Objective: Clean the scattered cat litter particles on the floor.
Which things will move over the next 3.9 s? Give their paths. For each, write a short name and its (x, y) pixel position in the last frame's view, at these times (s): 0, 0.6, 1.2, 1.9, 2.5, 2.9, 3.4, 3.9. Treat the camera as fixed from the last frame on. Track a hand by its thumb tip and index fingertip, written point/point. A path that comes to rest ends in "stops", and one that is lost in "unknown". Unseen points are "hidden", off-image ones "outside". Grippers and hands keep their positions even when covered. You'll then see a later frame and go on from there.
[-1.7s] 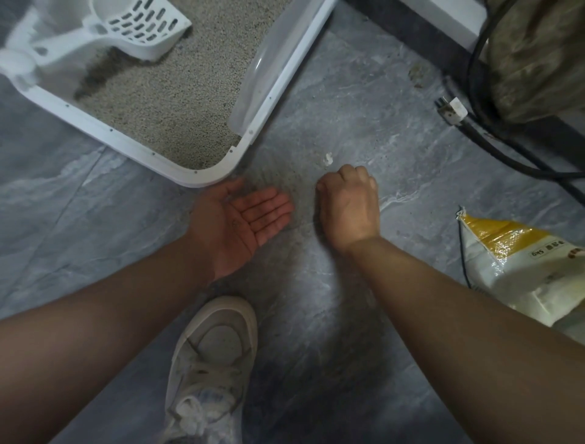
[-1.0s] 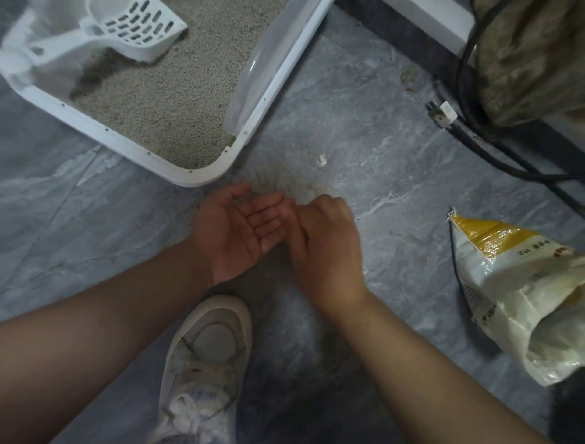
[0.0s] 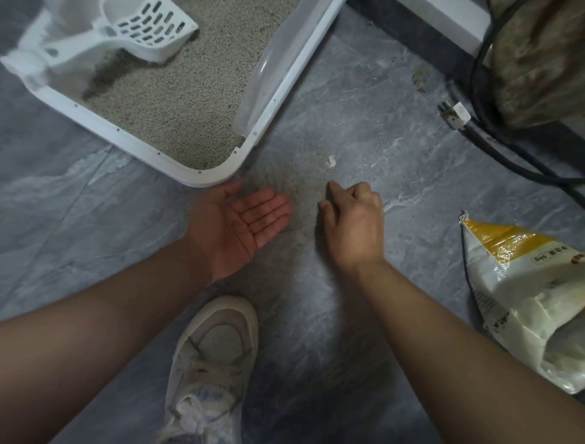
left hand: (249, 185)/(280, 198) (245, 184)/(275, 197) (245, 184)/(275, 196) (244, 185)/(276, 197) (254, 190)/(286, 204) (250, 188)/(281, 202) (249, 187)/(282, 199) (259, 191)/(295, 205)
right hand: (326, 200)/(329, 184) (329, 210)/(317, 185) (323, 198)/(326, 182) (313, 202)/(310, 208) (317, 206)/(319, 201) (331, 194)/(337, 182) (330, 190)/(332, 197) (254, 233)/(255, 242)

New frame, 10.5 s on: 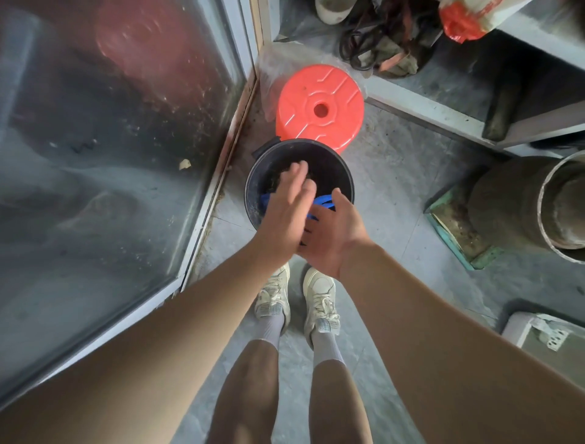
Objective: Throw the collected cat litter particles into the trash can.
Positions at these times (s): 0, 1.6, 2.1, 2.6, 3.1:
left hand: (311, 183)/(304, 165) (239, 174)/(285, 169) unknown
right hand: (327, 183)/(290, 197) (297, 201)/(290, 204) (265, 210)/(258, 222) (303, 188)/(298, 202) (317, 217)/(317, 222)

